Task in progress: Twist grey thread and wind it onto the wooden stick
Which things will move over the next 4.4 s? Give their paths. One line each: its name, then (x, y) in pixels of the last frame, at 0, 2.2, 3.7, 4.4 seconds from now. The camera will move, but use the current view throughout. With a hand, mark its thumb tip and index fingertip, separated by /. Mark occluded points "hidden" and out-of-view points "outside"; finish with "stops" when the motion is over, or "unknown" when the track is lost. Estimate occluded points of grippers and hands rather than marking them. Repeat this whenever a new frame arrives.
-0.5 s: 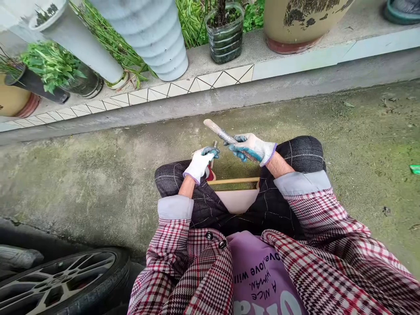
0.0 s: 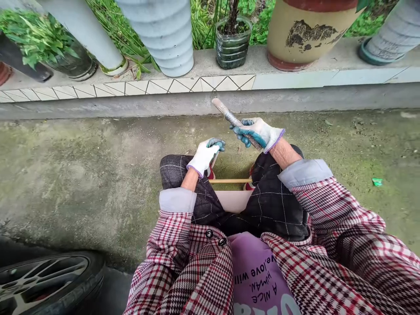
wooden stick wound with grey thread: (233, 120) (234, 140) hidden (231, 157)
thin bundle of grey thread: (214, 159) (229, 157) (226, 161) (227, 167)
right hand: (229, 132)/(232, 130) (237, 148)/(240, 148) unknown

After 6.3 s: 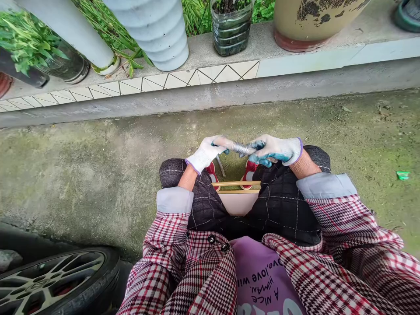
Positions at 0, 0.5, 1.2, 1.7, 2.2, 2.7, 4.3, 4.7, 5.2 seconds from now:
wooden stick wound with grey thread: (240, 149) (240, 145) (234, 159) (236, 154) (237, 150) (235, 139) (232, 141) (235, 135) (233, 160)
right hand: (249, 161)/(248, 157) (250, 152)/(252, 150) (247, 168)/(251, 165) unknown

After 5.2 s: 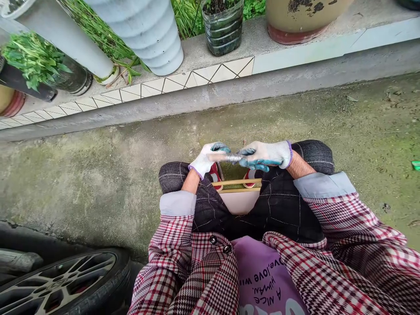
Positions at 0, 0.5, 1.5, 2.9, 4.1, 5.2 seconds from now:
wooden stick wound with grey thread: (231, 158) (236, 147) (238, 153) (242, 129) (240, 131) (238, 148)
right hand: (239, 166)/(241, 165) (243, 153)/(245, 151) (243, 156)/(244, 153) (240, 140)/(240, 137) (239, 141)/(241, 140) (245, 152)/(247, 150)

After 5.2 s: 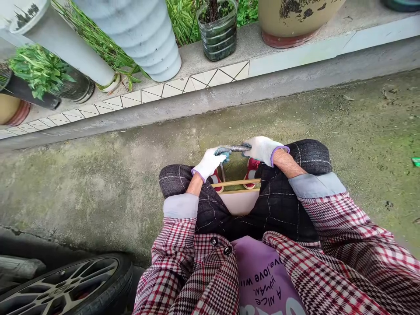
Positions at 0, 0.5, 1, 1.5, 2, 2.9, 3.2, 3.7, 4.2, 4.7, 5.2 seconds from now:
wooden stick wound with grey thread: (236, 149) (231, 151) (238, 153) (233, 141) (238, 156) (234, 139) (233, 140) (234, 141) (234, 141) (234, 142) (237, 160)
left hand: (228, 157)/(230, 153) (227, 154)/(227, 153) (227, 156)/(230, 154) (227, 155)/(229, 152) (227, 156)/(229, 154) (225, 145)/(228, 147) (226, 147)/(228, 149) (229, 152)/(230, 152) (228, 158)/(230, 158) stops
right hand: (243, 152)/(245, 151) (238, 162)/(241, 160) (242, 156)/(244, 153) (238, 153)/(241, 152) (242, 156)/(244, 153) (240, 149)/(242, 148) (240, 150)/(241, 149) (237, 152)/(240, 150) unknown

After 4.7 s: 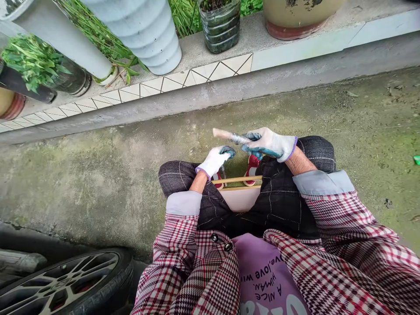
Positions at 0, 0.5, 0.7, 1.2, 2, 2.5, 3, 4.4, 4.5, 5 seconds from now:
wooden stick wound with grey thread: (236, 138) (239, 157) (238, 142) (234, 153) (238, 135) (234, 156) hidden (212, 75) (219, 76) (233, 70)
thin bundle of grey thread: (224, 173) (227, 172) (225, 173) (229, 169) (224, 170) (224, 170) (224, 172) (218, 165) stops
left hand: (231, 155)/(234, 154) (230, 155)/(233, 155) (232, 153)/(234, 152) (230, 154)/(232, 153) (232, 154)/(234, 151) (230, 154)/(231, 152) (229, 156)/(232, 154) (216, 76)/(211, 79) (218, 74)/(214, 78) (230, 85)/(229, 86)
right hand: (241, 148)/(243, 146) (251, 162)/(252, 159) (247, 149)/(249, 149) (242, 162)/(244, 159) (244, 145)/(246, 144) (244, 165)/(247, 162) unknown

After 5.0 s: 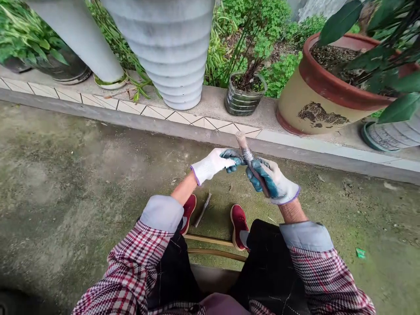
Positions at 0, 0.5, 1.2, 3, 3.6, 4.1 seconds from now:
wooden stick wound with grey thread: (249, 157) (232, 179) (241, 166) (241, 177) (247, 163) (246, 161)
left hand: (240, 163)/(239, 163) (222, 176)/(223, 176) (230, 167)/(231, 167) (232, 172)/(234, 173) (240, 167)/(241, 169) (241, 168)/(237, 172)
right hand: (252, 161)/(248, 168) (236, 185)/(237, 186) (238, 180)/(238, 175) (247, 184)/(245, 182) (246, 174)/(246, 170) (243, 171)/(243, 168)

